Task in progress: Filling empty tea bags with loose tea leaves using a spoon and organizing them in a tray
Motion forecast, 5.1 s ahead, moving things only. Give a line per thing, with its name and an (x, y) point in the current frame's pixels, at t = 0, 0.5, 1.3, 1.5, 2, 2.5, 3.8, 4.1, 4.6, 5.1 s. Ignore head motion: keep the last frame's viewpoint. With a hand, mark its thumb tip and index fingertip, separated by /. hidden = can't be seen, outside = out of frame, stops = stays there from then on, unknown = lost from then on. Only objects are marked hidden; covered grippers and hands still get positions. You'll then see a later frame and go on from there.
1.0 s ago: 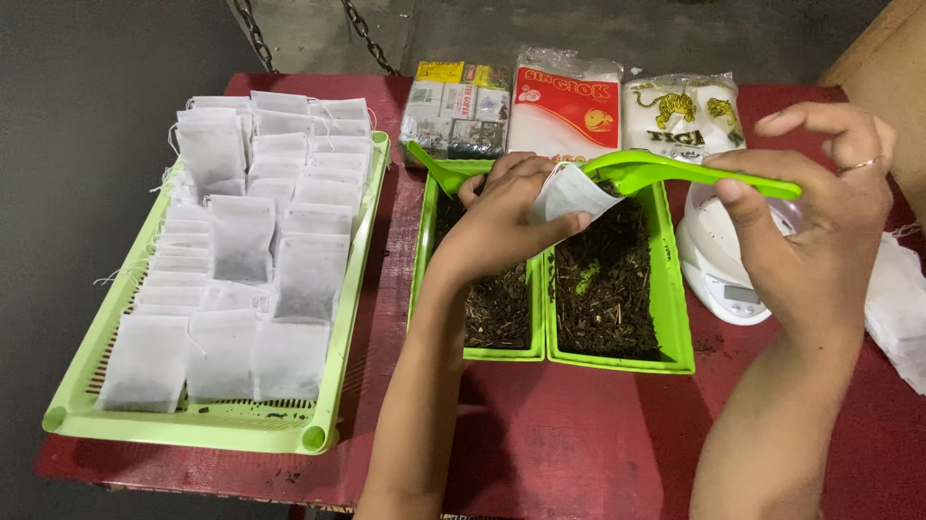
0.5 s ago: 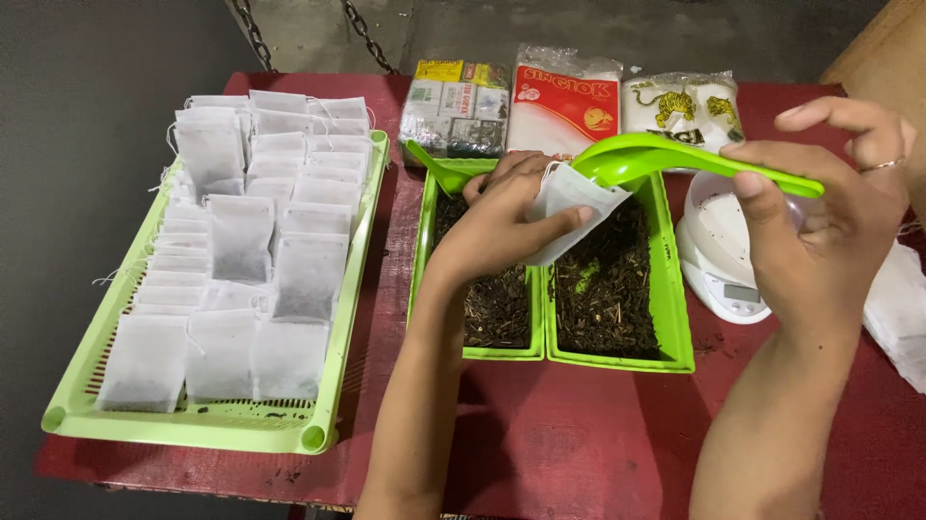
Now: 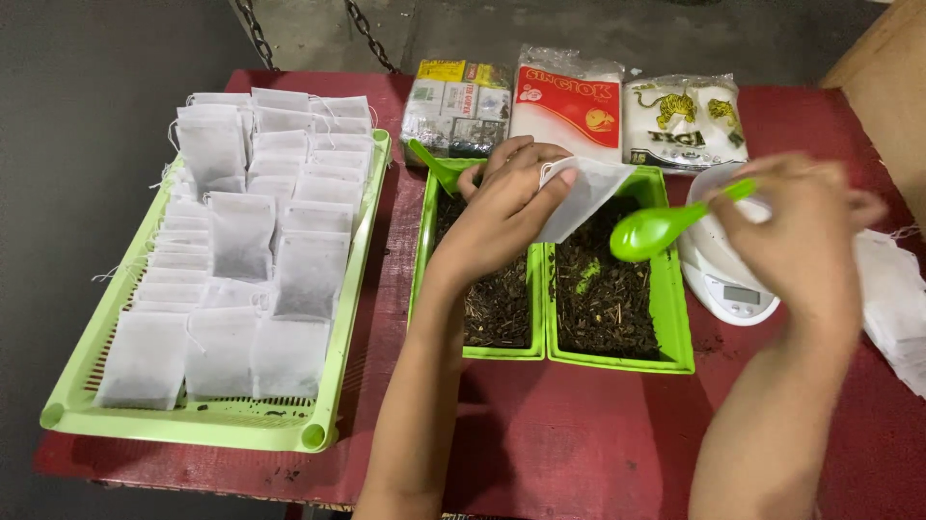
green plastic spoon: (680, 220) (641, 266) (614, 292) stops
white drawstring tea bag: (582, 195) (581, 196) (609, 175) (604, 183) (621, 163) (607, 150) (606, 175) (615, 178) (602, 166) (614, 135)
left hand: (569, 173)/(567, 199) (567, 176)/(568, 188) (577, 184)/(570, 157) (573, 185)/(575, 159) (594, 229)/(578, 181) (587, 206)/(567, 170) (585, 212)/(565, 187) (592, 189)/(575, 204) (590, 189)/(588, 194) (584, 201)/(589, 179)
right hand: (714, 197)/(712, 190) (658, 257)/(679, 257) (655, 167)/(657, 174) (647, 171)/(652, 176) (670, 160)/(683, 157) (616, 196)/(622, 180) (617, 205)/(619, 185) (630, 195)/(632, 199) (615, 210)/(611, 184) (629, 194)/(624, 171)

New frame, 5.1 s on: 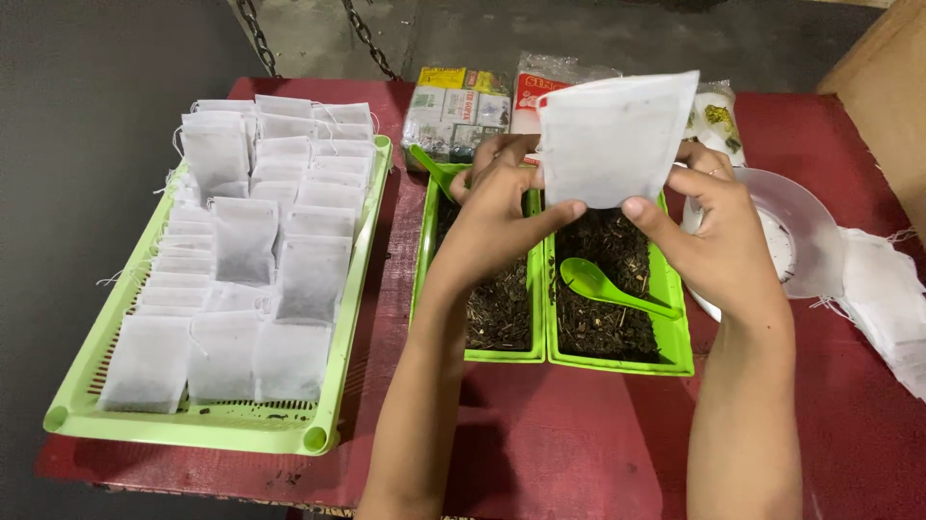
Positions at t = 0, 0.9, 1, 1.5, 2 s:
white drawstring tea bag: (612, 142) (606, 157) (613, 174) (611, 177) (619, 189)
left hand: (583, 206)/(588, 184) (603, 221)/(557, 135) (606, 226)/(581, 156) (597, 223)/(578, 193) (597, 198)/(594, 200)
right hand: (627, 199)/(622, 176) (618, 207)/(617, 199) (616, 210)/(622, 203) (616, 212)/(614, 198) (627, 199)/(631, 173)

